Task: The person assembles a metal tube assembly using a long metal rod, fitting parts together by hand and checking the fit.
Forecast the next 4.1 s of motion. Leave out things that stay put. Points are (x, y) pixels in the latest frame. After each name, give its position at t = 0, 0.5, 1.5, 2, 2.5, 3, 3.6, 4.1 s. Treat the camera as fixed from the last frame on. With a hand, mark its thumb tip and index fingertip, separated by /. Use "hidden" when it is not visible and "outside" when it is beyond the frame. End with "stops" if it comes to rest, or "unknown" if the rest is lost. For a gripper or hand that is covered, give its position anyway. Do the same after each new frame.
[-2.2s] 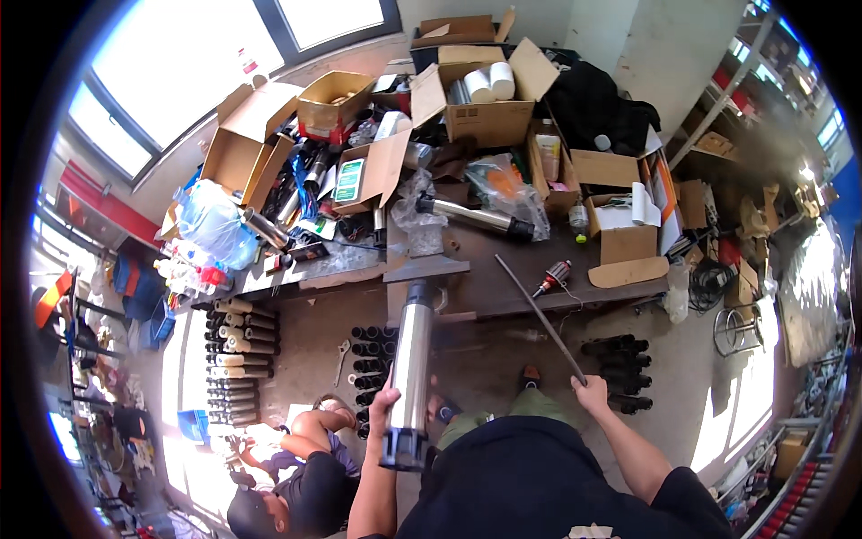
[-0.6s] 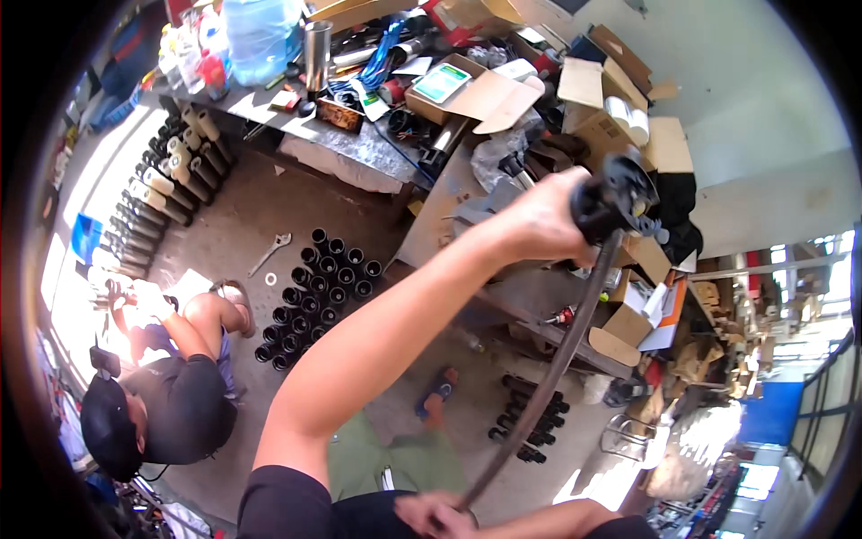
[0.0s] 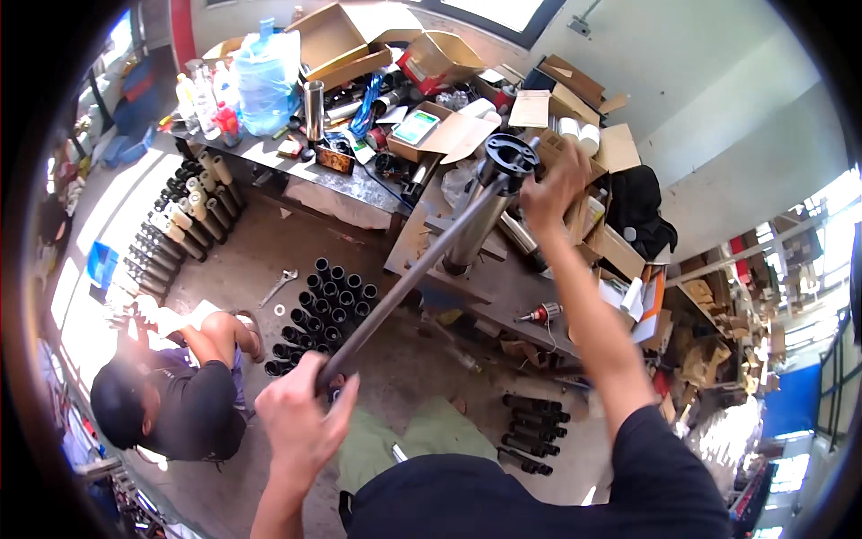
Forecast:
long dark metal rod: (418, 274) (453, 153) (518, 145) (533, 192) (626, 259) (520, 349) (508, 342) (503, 346)
steel tube with black end caps: (482, 216) (460, 216) (478, 200) (472, 217) (433, 215) (438, 329) (489, 304) (506, 279)
left hand: (357, 380)/(334, 368) (382, 198)/(352, 198) (432, 98)/(419, 89) (418, 103)/(423, 89) (413, 228)/(419, 195) (428, 308)/(444, 345) (467, 265)/(500, 303) (475, 265)/(530, 296)
right hand: (535, 167)/(557, 151) (543, 125)/(546, 121) (622, 256)/(637, 251) (602, 260)/(608, 255) (674, 296)/(675, 306) (517, 424)/(516, 439) (501, 407)/(500, 425) (496, 414)/(501, 431)

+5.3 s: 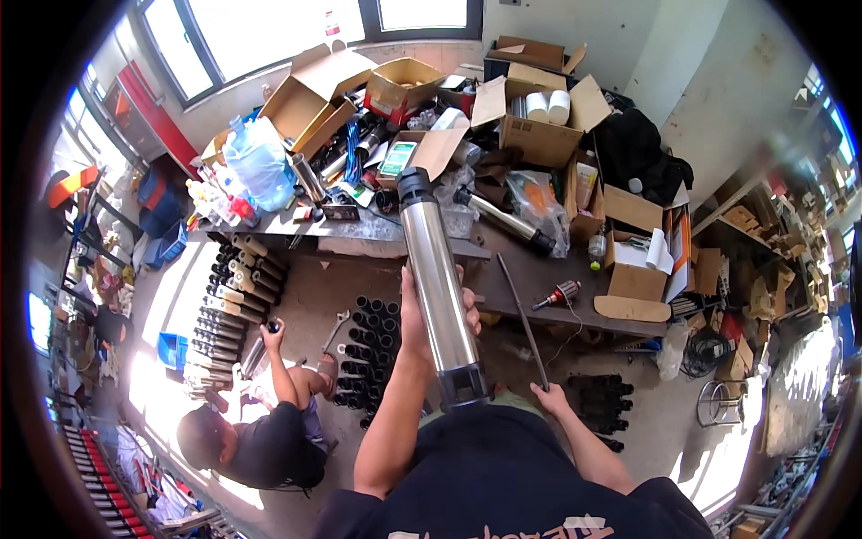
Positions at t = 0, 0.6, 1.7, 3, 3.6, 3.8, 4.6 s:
long dark metal rod: (524, 321) (519, 315) (498, 284) (505, 307) stops
steel tube with black end caps: (438, 286) (432, 290) (432, 285) (596, 413) (596, 395) (596, 392) hidden
left hand: (403, 269)/(460, 267) (399, 273)/(448, 265) (402, 274)/(453, 287) (572, 425)/(583, 410) (593, 349)/(591, 352) (557, 371)/(556, 374) (281, 354)/(292, 362)
right hand: (531, 384)/(540, 398) (530, 378)/(539, 391) (509, 340)/(508, 339) (598, 412)/(614, 407) (590, 395)/(601, 396) (587, 403)/(601, 403) (546, 341)/(551, 342)

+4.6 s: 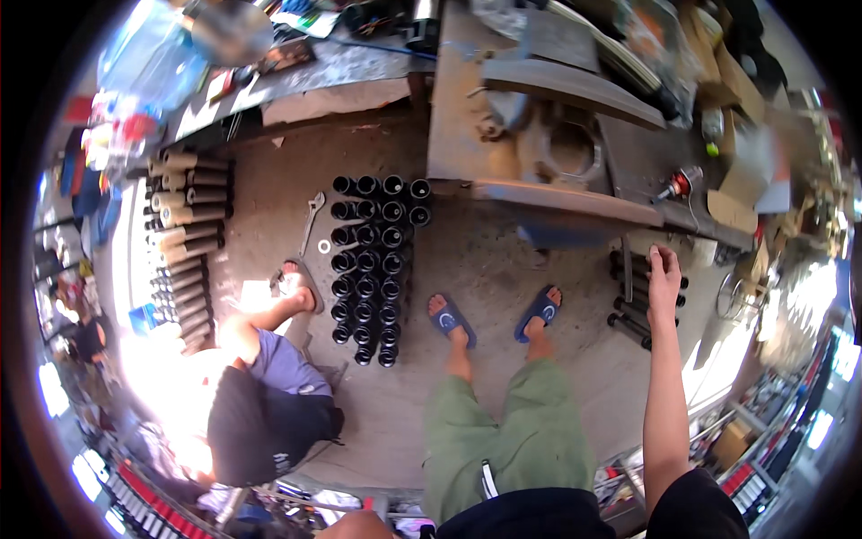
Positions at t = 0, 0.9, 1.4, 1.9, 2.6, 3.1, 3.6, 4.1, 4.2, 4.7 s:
long dark metal rod: (624, 229) (624, 229) (624, 229) (624, 229) (575, 136) (608, 236) (656, 233) (708, 205) (726, 201) (823, 149)
steel tube with black end caps: (388, 350) (392, 344) (454, 406) (633, 500) (736, 511) (568, 29) (611, 66) (618, 72) (604, 51) (640, 53)
left hand: outside (405, 350)/(385, 357) (423, 416)/(423, 420) (677, 441)/(645, 411) unknown
right hand: (655, 249)/(653, 247) (640, 234)/(648, 220) unknown

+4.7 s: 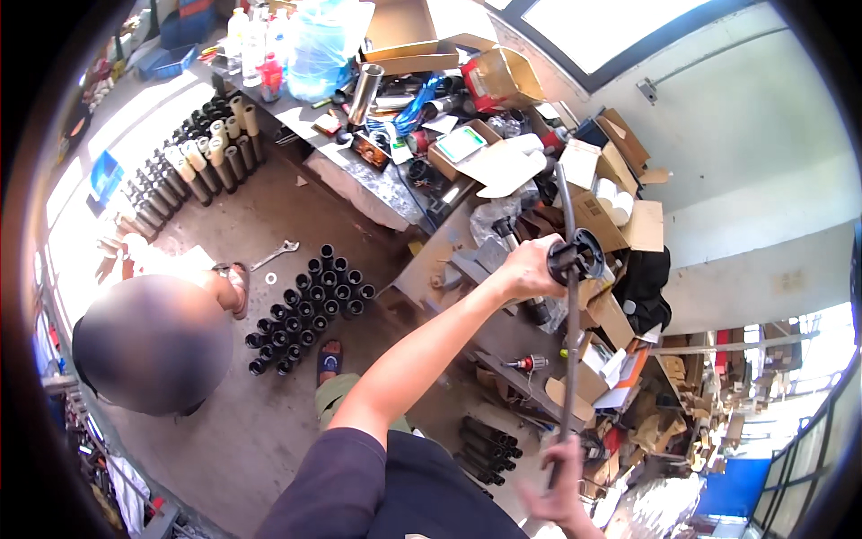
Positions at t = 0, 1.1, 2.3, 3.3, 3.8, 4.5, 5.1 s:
long dark metal rod: (572, 317) (596, 282) (489, 312) (483, 199) (507, 197) (545, 257) (549, 283)
steel tube with black end caps: (525, 276) (528, 293) (537, 293) (495, 277) (481, 271) (502, 277) (501, 282)
left hand: (563, 288)/(560, 254) (539, 356)/(517, 365) (541, 161)/(522, 156) (441, 293)/(419, 288) (433, 159)/(409, 154) (486, 180)/(478, 167) (506, 166)/(501, 154)
right hand: (519, 478)/(542, 457) (634, 196)/(632, 200) (501, 423)/(498, 450) (568, 176)/(570, 175) (600, 278)/(602, 269) (613, 329)/(622, 337) (599, 388)/(602, 392)

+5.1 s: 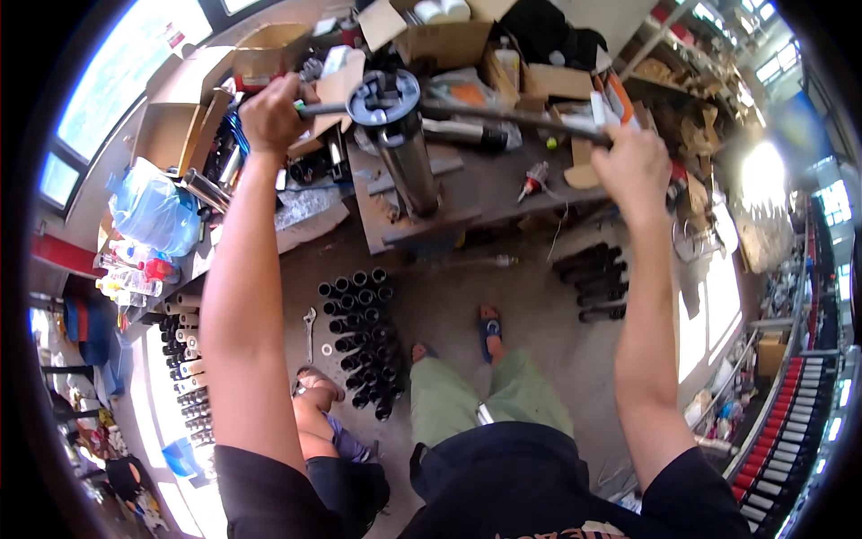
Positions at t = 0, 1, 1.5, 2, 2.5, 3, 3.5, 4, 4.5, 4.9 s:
long dark metal rod: (451, 113) (502, 230) (492, 219) (492, 221) (493, 222) (495, 226) (501, 225) (496, 228) (502, 229) (476, 209)
steel tube with black end caps: (405, 159) (482, 87) (493, 127) (479, 156) (466, 168) (453, 176) (451, 175) (450, 160) (422, 179) (437, 170)
left hand: (312, 93)/(297, 93) (502, 118)/(487, 103) (471, 171)/(530, 124) (454, 149)/(499, 152) (443, 165)/(488, 150) (411, 182)/(471, 153) (447, 156)/(442, 156) (432, 159)/(459, 147) (385, 159)/(428, 171) (401, 166)/(459, 167)
right hand: (593, 144)/(602, 144) (541, 282)/(547, 293) (524, 279)/(532, 293) (522, 283)/(527, 292) (523, 281)/(529, 289) (525, 286)/(530, 291) (535, 286)/(540, 292) (529, 290)/(533, 294) (537, 290)/(541, 295) (509, 271)/(514, 274)

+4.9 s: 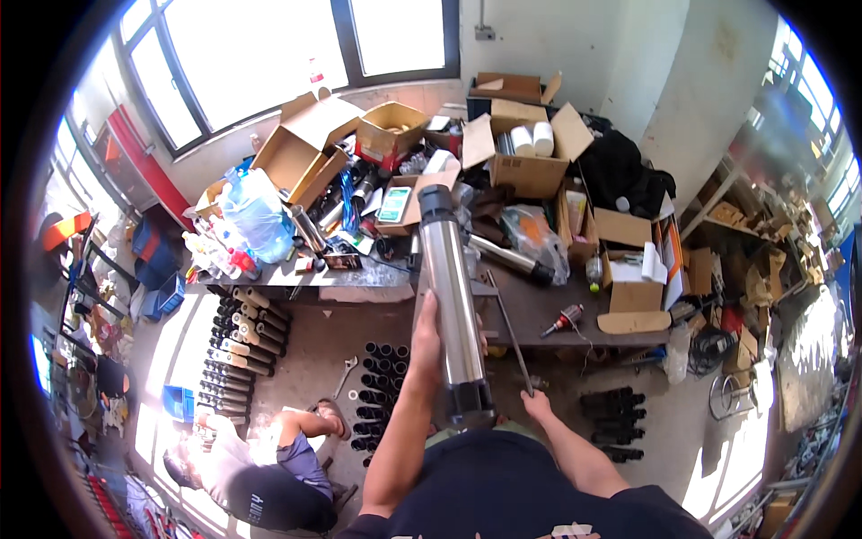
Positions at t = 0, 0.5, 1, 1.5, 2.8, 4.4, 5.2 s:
long dark metal rod: (510, 331) (503, 326) (498, 314) (503, 332) (503, 332) (501, 320) (542, 372)
steel tube with black end caps: (451, 303) (456, 311) (451, 308) (615, 421) (585, 432) hidden hidden
steel tube with black end caps: hidden hidden hidden hidden hidden (390, 370) (460, 286)
left hand: (427, 294)/(468, 304) (435, 293)/(463, 299) (437, 334)/(475, 332) (580, 454)/(592, 429) (417, 479)/(410, 481) (405, 379)/(380, 349) (481, 281)/(473, 261)
right hand: (520, 392)/(525, 396) (509, 384)/(509, 388) (512, 378)/(521, 371) (638, 427)/(679, 390) (582, 439)/(585, 427) (507, 383)/(507, 397) (561, 448)/(564, 459)

